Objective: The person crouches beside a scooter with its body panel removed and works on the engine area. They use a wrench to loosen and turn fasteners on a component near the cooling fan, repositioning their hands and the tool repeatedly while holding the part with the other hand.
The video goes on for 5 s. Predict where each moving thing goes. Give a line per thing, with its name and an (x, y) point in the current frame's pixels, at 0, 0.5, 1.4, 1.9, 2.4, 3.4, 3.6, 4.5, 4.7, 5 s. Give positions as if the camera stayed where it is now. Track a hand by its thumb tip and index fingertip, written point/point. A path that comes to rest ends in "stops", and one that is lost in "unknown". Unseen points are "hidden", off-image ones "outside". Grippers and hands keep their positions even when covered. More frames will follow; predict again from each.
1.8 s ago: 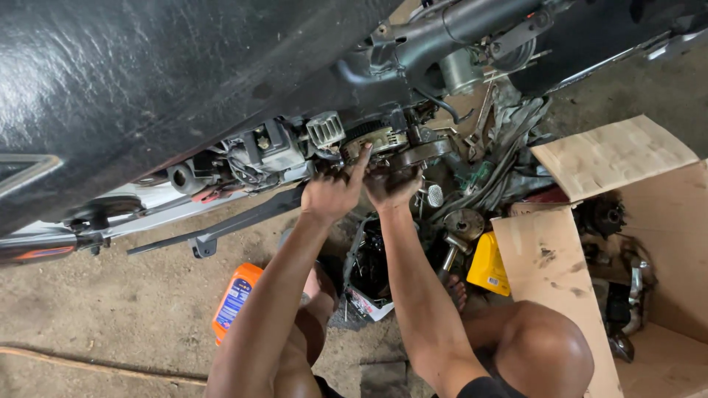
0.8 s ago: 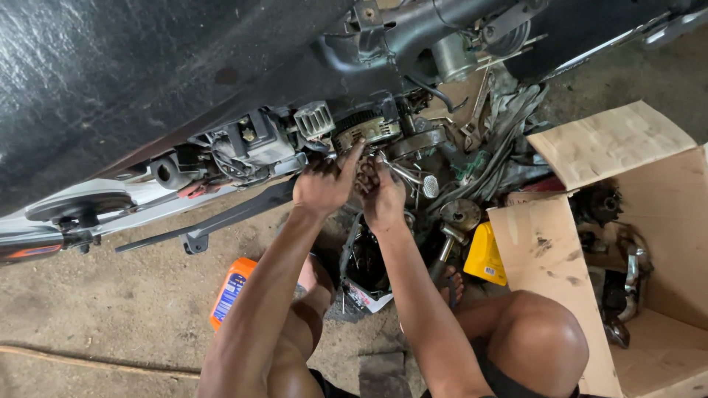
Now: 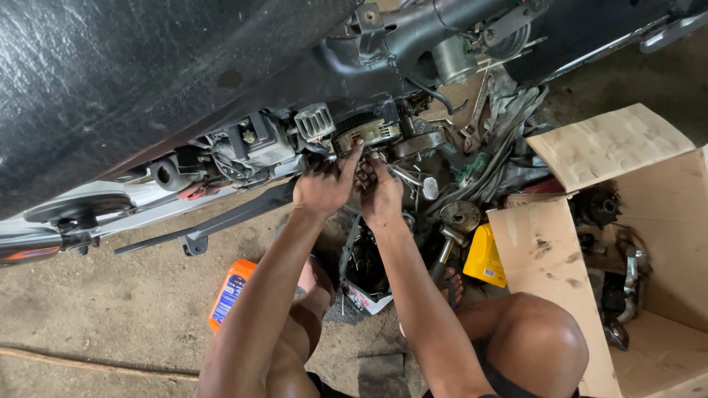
left hand: (341, 165)/(357, 140) (342, 164)/(339, 153) (338, 164)/(336, 160) (338, 167)/(335, 162) (339, 168)/(337, 163) (340, 164)/(361, 139) stops
right hand: (373, 151)/(372, 166) (369, 152)/(372, 167) (369, 159)/(371, 170) (378, 161)/(382, 165) (379, 159)/(386, 168) (375, 163)/(378, 165) (375, 162)/(379, 164) (376, 156)/(382, 162) (366, 166)/(367, 167) (379, 160)/(374, 159)

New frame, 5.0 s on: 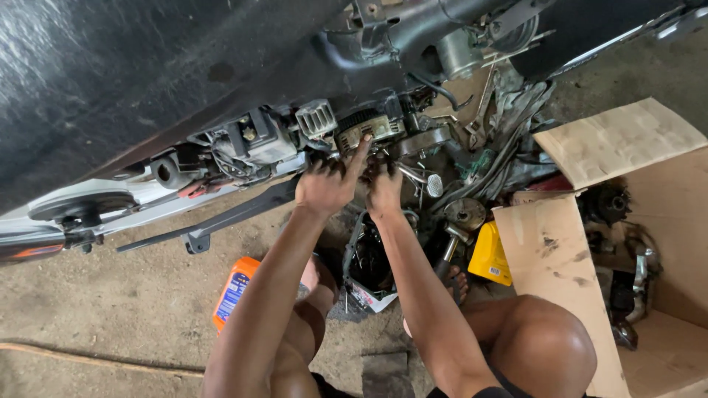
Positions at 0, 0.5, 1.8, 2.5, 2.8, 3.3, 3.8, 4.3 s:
right hand: (383, 159)/(377, 157) (380, 161)/(387, 161) (384, 158)/(374, 158) (380, 162)/(371, 155) (381, 163)/(379, 157) (377, 165)/(370, 160) (380, 166)/(371, 159) (369, 174)/(376, 169)

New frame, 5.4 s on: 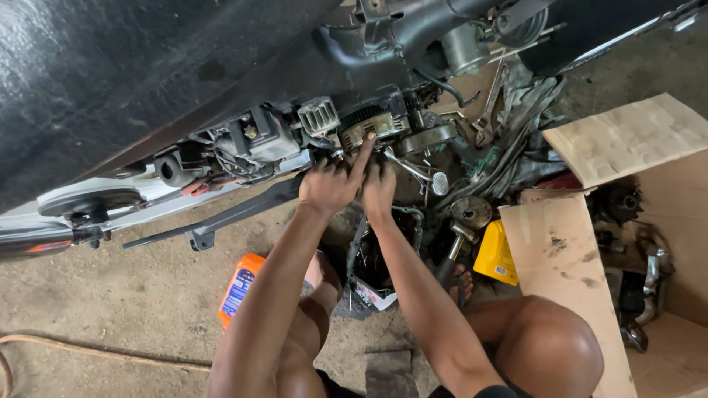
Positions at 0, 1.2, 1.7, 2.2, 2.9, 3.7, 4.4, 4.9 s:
right hand: (383, 165)/(373, 162) (373, 168)/(369, 170) (369, 164)/(365, 164) (378, 163)/(373, 163) (384, 152)/(380, 157) (384, 148)/(378, 149) (388, 161)/(387, 156) (390, 162)/(385, 157)

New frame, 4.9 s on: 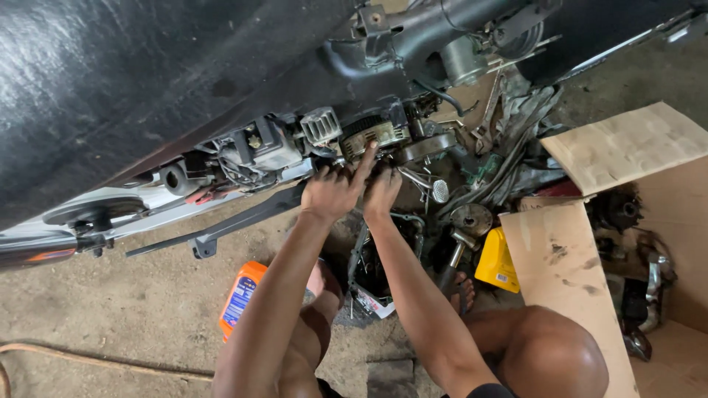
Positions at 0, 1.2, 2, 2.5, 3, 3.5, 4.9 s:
right hand: (390, 166)/(386, 162) (386, 167)/(381, 161) (380, 168)/(380, 165) (384, 167)/(375, 167) (382, 165)/(367, 160) (388, 169)/(377, 170) (384, 167)/(378, 164)

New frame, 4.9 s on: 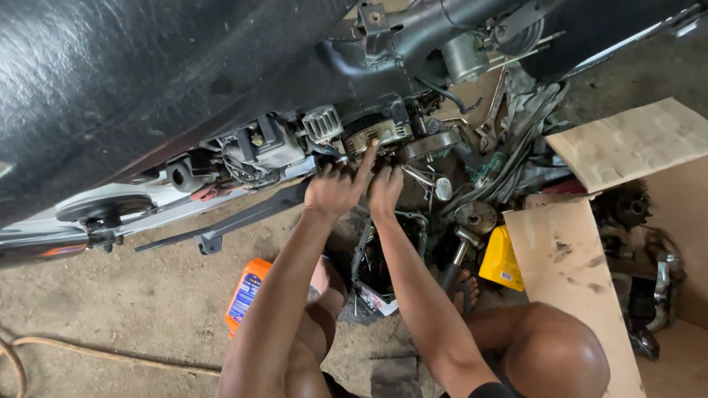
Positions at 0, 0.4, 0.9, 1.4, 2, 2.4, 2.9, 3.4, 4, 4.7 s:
left hand: (351, 170)/(374, 149) (352, 172)/(376, 150) (349, 171)/(376, 146) (349, 170)/(375, 142) (358, 171)/(373, 146) (357, 177)/(359, 149) (351, 180)/(353, 158) (351, 186)/(348, 172) (346, 181)/(351, 153) (355, 183)/(359, 152)
right hand: (390, 168)/(385, 165) (390, 163)/(377, 163) (395, 167)/(383, 169) (418, 174)/(416, 170) (414, 151)/(445, 151) (425, 145)/(429, 157) (435, 144)/(434, 136) (424, 109)/(417, 110) (461, 96)/(460, 81) (466, 75)/(477, 59)

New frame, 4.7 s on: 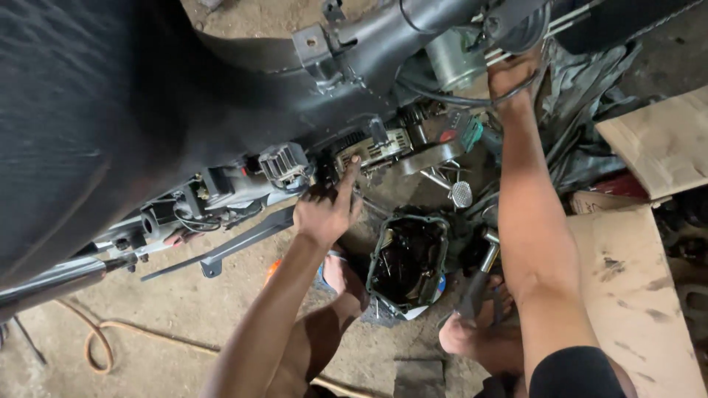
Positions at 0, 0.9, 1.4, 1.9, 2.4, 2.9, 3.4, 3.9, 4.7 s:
silver ring wrench: hidden hidden hidden hidden hidden hidden (488, 190) (504, 203) (442, 230)
left hand: (352, 186)/(351, 155) (355, 152)/(359, 165) (375, 135)/(360, 164) (380, 166)/(378, 164) (384, 164)/(390, 166) (380, 165)/(378, 167) (380, 167)/(374, 165) (376, 184)/(352, 164) (387, 150)/(356, 159)
right hand: (493, 41)/(507, 21) (491, 36)/(499, 20) (479, 52)/(481, 44) (492, 71)/(497, 65) (464, 193)/(472, 195) (446, 200)/(460, 197) (481, 197)/(485, 195) (487, 202)/(488, 198) (454, 209)/(453, 199)

